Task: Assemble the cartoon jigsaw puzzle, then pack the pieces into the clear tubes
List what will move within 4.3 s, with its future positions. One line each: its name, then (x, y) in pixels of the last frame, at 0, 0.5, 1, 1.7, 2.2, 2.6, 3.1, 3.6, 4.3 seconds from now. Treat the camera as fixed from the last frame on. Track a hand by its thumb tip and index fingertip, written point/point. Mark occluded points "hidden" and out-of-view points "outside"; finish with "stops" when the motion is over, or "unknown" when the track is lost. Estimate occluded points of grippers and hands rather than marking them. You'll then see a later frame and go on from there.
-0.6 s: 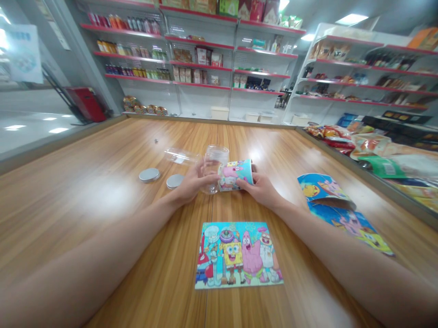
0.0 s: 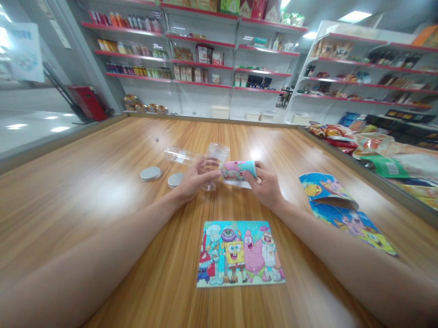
clear plastic tube: (216, 163) (215, 164) (215, 164) (202, 158) (215, 154) (218, 160) (220, 163) (224, 165) (231, 169)
cartoon picture sheet: (239, 173) (250, 166) (249, 168) (242, 168) (242, 169) (245, 166) (244, 164) (237, 168) (263, 160)
left hand: (219, 173)/(216, 163) (212, 174)/(216, 155) (214, 173)/(213, 157) (205, 171)/(196, 150) (222, 180)/(229, 178) (220, 177)/(224, 158) (220, 176)/(222, 161) (222, 172)/(218, 173) (224, 180)/(227, 165)
right hand: (245, 174)/(242, 172) (259, 163)/(254, 166) (256, 167)/(253, 170) (252, 166)/(248, 175) (252, 165)/(248, 177) (253, 164)/(251, 174) (254, 165)/(250, 173) (244, 174)/(241, 178) (265, 160)/(263, 171)

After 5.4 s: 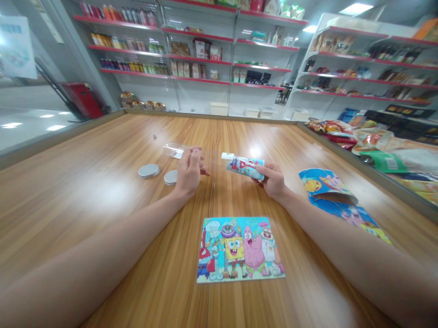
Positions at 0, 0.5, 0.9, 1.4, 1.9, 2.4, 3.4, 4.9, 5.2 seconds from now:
clear plastic tube: (216, 161) (219, 161) (222, 166) (220, 163) (221, 164) (229, 170) (231, 164) (231, 168) (231, 168)
cartoon picture sheet: (246, 168) (231, 161) (229, 166) (223, 163) (221, 164) (229, 170) (231, 165) (231, 171) (231, 171)
turquoise cartoon jigsaw puzzle: (240, 248) (240, 248) (240, 248) (240, 248) (240, 248) (240, 248) (240, 248) (244, 241) (239, 235)
left hand: (198, 150)/(202, 151) (202, 152)/(204, 151) (211, 156)/(212, 154) (206, 152)/(209, 155) (206, 152)/(209, 158) (216, 160)/(219, 157) (228, 176)/(224, 166) (216, 213)/(222, 211) (227, 217)/(225, 205)
right hand: (256, 166)/(256, 176) (252, 162)/(249, 169) (246, 169)/(243, 166) (248, 173)/(241, 166) (249, 181)/(239, 163) (242, 175)/(238, 172) (257, 162)/(256, 153) (230, 205)/(232, 209) (234, 204)/(237, 204)

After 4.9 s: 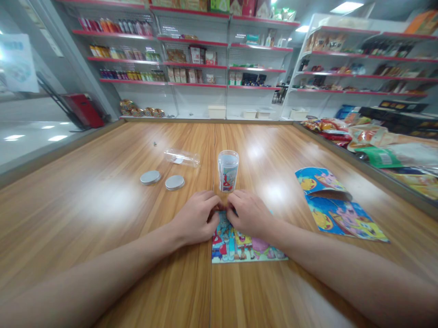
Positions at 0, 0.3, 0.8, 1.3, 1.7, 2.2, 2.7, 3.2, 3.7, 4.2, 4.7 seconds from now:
turquoise cartoon jigsaw puzzle: (243, 241) (238, 235) (239, 233) (238, 233) (234, 231) (237, 229) (241, 236) (243, 240) (245, 243) (248, 244) (245, 231)
left hand: (215, 215)/(221, 213) (226, 219)/(224, 207) (221, 210)/(221, 207) (223, 207)/(221, 206) (201, 187)/(198, 187) (202, 181)/(200, 188) (217, 197)/(222, 196) (218, 201)/(223, 204) (219, 207)/(225, 209) (220, 207)/(226, 210) (238, 250)/(233, 216)
right hand: (229, 207)/(231, 210) (233, 205)/(236, 206) (230, 207)/(228, 205) (231, 206)/(229, 206) (217, 228)/(224, 206) (211, 241)/(222, 213) (213, 236)/(224, 215) (221, 221)/(228, 219) (222, 219)/(235, 225) (226, 213)/(241, 223) (247, 251)/(243, 211)

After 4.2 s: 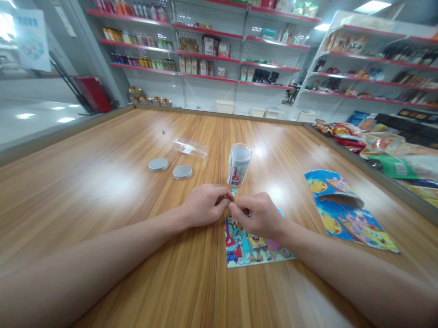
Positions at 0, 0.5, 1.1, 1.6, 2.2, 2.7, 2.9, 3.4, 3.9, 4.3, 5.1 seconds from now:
turquoise cartoon jigsaw puzzle: (253, 241) (250, 227) (250, 229) (247, 230) (240, 222) (245, 212) (238, 215) (237, 213) (238, 213) (234, 211) (237, 217)
left hand: (227, 201)/(232, 204) (244, 244)/(240, 211) (246, 254)/(250, 214) (245, 251)/(243, 216) (236, 239)/(231, 222) (253, 218)/(245, 211) (238, 201)/(238, 199) (234, 231)/(243, 214) (233, 228)/(238, 211) (237, 230)/(228, 202) (241, 236)/(230, 206)
right hand: (233, 207)/(249, 218) (252, 246)/(250, 207) (260, 257)/(250, 215) (255, 252)/(244, 212) (247, 238)/(250, 217) (252, 210)/(246, 208) (244, 221)/(242, 199) (238, 227)/(241, 209) (246, 219)/(243, 212) (244, 222)/(241, 214) (242, 235)/(235, 217)

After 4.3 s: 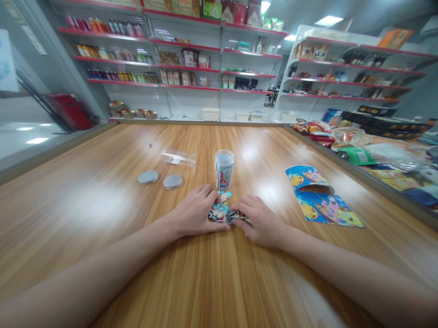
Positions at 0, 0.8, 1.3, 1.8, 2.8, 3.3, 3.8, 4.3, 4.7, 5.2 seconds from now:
turquoise cartoon jigsaw puzzle: (225, 212) (229, 217) (231, 219) (233, 218) (232, 221) (234, 221) (240, 218) (240, 223) (237, 220) (230, 216)
left hand: (229, 229)/(219, 204) (233, 234)/(221, 208) (233, 238)/(224, 215) (233, 233)/(223, 219) (225, 209)/(230, 203) (230, 224)/(240, 205) (242, 248)/(245, 204) (226, 248)/(236, 200) (235, 232)/(239, 195) (226, 218)/(235, 199)
right hand: (235, 221)/(231, 214) (234, 232)/(226, 217) (237, 232)/(229, 214) (238, 228)/(231, 217) (242, 210)/(232, 204) (234, 236)/(231, 198) (234, 220)/(234, 214) (257, 249)/(242, 196) (229, 245)/(227, 195) (233, 225)/(230, 212)

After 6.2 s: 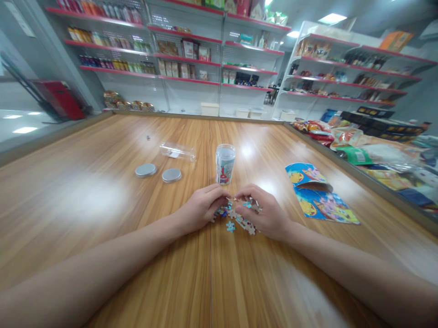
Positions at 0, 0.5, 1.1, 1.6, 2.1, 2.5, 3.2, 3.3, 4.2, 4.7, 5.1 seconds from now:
turquoise cartoon jigsaw puzzle: (235, 215) (235, 217) (225, 218) stops
handful of jigsaw pieces: hidden hidden (224, 210) (230, 146) (235, 134) (237, 135) (237, 135) (238, 137) (236, 130) (237, 127) hidden
left hand: (225, 200)/(230, 200) (225, 195)/(228, 195) (229, 174)/(221, 159) (231, 179)/(227, 168) (233, 185)/(231, 169) stops
right hand: (239, 207)/(237, 198) (245, 248)/(234, 194) (216, 211)/(221, 211) (220, 126)/(234, 148) (230, 102)/(236, 128) (234, 105)/(234, 128) (235, 106)/(236, 127) (235, 106)/(236, 127) (234, 111)/(235, 127) (235, 116)/(235, 126) (237, 121)/(235, 125)

